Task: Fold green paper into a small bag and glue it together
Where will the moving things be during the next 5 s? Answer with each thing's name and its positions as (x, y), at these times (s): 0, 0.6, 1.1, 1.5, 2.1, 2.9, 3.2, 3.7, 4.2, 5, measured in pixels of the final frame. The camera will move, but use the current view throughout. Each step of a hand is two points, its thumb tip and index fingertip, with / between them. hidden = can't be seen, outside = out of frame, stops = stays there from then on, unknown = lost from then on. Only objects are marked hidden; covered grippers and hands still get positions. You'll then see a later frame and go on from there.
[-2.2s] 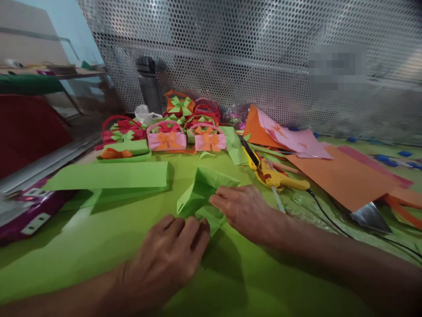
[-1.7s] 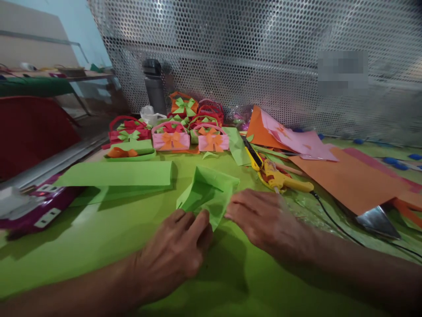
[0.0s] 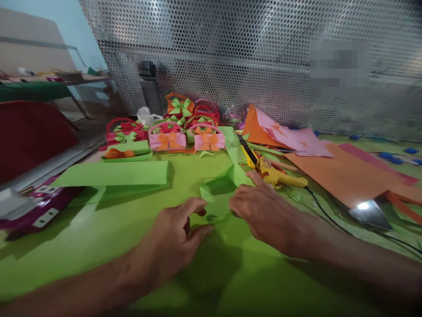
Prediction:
green folded paper bag: (224, 194) (220, 187) (214, 185) (212, 190) (215, 181) (220, 188) stops
left hand: (207, 223)/(208, 210) (205, 214)/(212, 192) (202, 218)/(208, 185) (206, 228)/(205, 229) (207, 237)/(204, 234) (210, 237)/(210, 234) (202, 229)/(212, 230) (210, 220)/(209, 229) (209, 215)/(210, 225) (200, 232)/(203, 239)
right hand: (255, 214)/(241, 221) (231, 205)/(212, 189) (221, 205)/(213, 203) (219, 204)/(216, 207) (214, 203)/(212, 206) (232, 220)/(226, 223) (222, 228)/(220, 221) (225, 221)/(225, 222) (230, 221)/(226, 225) (225, 215)/(226, 224)

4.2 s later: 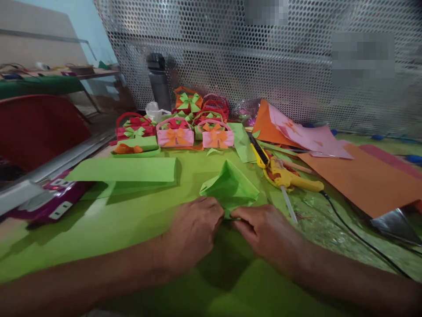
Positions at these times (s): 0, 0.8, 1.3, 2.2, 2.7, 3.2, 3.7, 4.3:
left hand: (216, 216)/(217, 226) (207, 233)/(210, 240) (213, 234)/(214, 238) (222, 253)/(219, 242) (228, 276)/(225, 236) (239, 307)/(221, 245) (240, 297)/(223, 240) (231, 283)/(222, 242)
right hand: (237, 222)/(233, 226) (233, 217)/(233, 226) (230, 221)/(233, 230) (236, 218)/(238, 226) (236, 219)/(237, 226) (241, 214)/(242, 224) (240, 215)/(248, 229) (237, 218)/(238, 227)

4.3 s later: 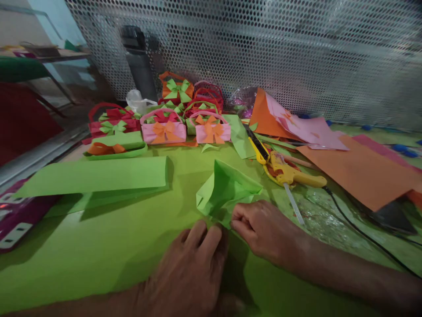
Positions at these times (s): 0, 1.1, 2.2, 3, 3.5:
left hand: (239, 299)/(224, 250) (230, 285)/(225, 247) (240, 297)/(226, 246) (244, 299)/(224, 251) (248, 304)/(222, 264)
right hand: (239, 223)/(242, 234) (239, 223)/(237, 227) (247, 221)/(252, 228) (255, 230)/(248, 236) (241, 235)/(242, 233)

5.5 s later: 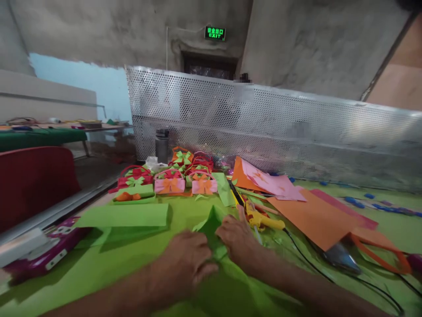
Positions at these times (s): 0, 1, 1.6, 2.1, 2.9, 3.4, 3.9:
green folded paper bag: (213, 230) (222, 197) (228, 197) (225, 201) (217, 209) stops
left hand: (213, 264)/(210, 262) (220, 199)/(215, 204) (221, 201)/(208, 204) (220, 199)/(214, 205) (210, 205)/(206, 211) (214, 211)/(213, 215) (217, 210)/(207, 223)
right hand: (230, 239)/(221, 243) (232, 188)/(233, 195) (236, 185)/(238, 193) (229, 193)/(228, 193) (223, 197)/(229, 206) (220, 204)/(216, 189) (217, 204)/(215, 188)

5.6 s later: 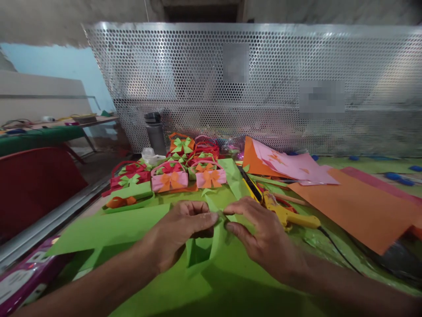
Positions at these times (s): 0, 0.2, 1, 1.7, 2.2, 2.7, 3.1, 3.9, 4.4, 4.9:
green folded paper bag: (214, 236) (213, 239) (221, 240) (222, 245) (220, 245) (222, 245) (225, 244) (220, 228) stops
right hand: (229, 224)/(225, 216) (228, 226)/(224, 219) (235, 221)/(225, 214) (234, 220)/(229, 223) (234, 224)/(227, 223) (234, 228)/(228, 222) (236, 225)/(229, 222) (238, 243)/(250, 264) (248, 244)/(251, 266) (240, 244)/(246, 265)

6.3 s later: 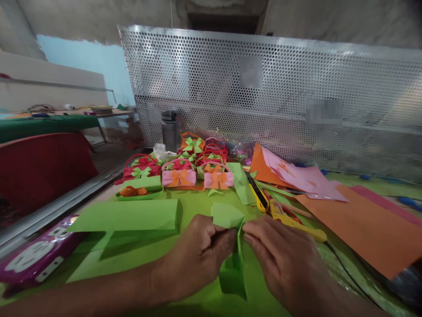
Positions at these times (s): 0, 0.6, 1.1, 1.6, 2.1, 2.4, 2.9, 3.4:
left hand: (236, 234)/(227, 257) (227, 230)/(222, 252) (232, 228)/(211, 245) (228, 227)/(214, 247) (229, 224)/(226, 238) (230, 222)/(233, 216) (229, 225)/(234, 233) (233, 228)/(235, 231)
right hand: (249, 232)/(242, 237) (243, 225)/(248, 226) (245, 225)/(244, 226) (246, 229)/(239, 231) (250, 229)/(240, 236) (252, 228)/(243, 239) (250, 231)/(240, 241) (243, 229)/(240, 240)

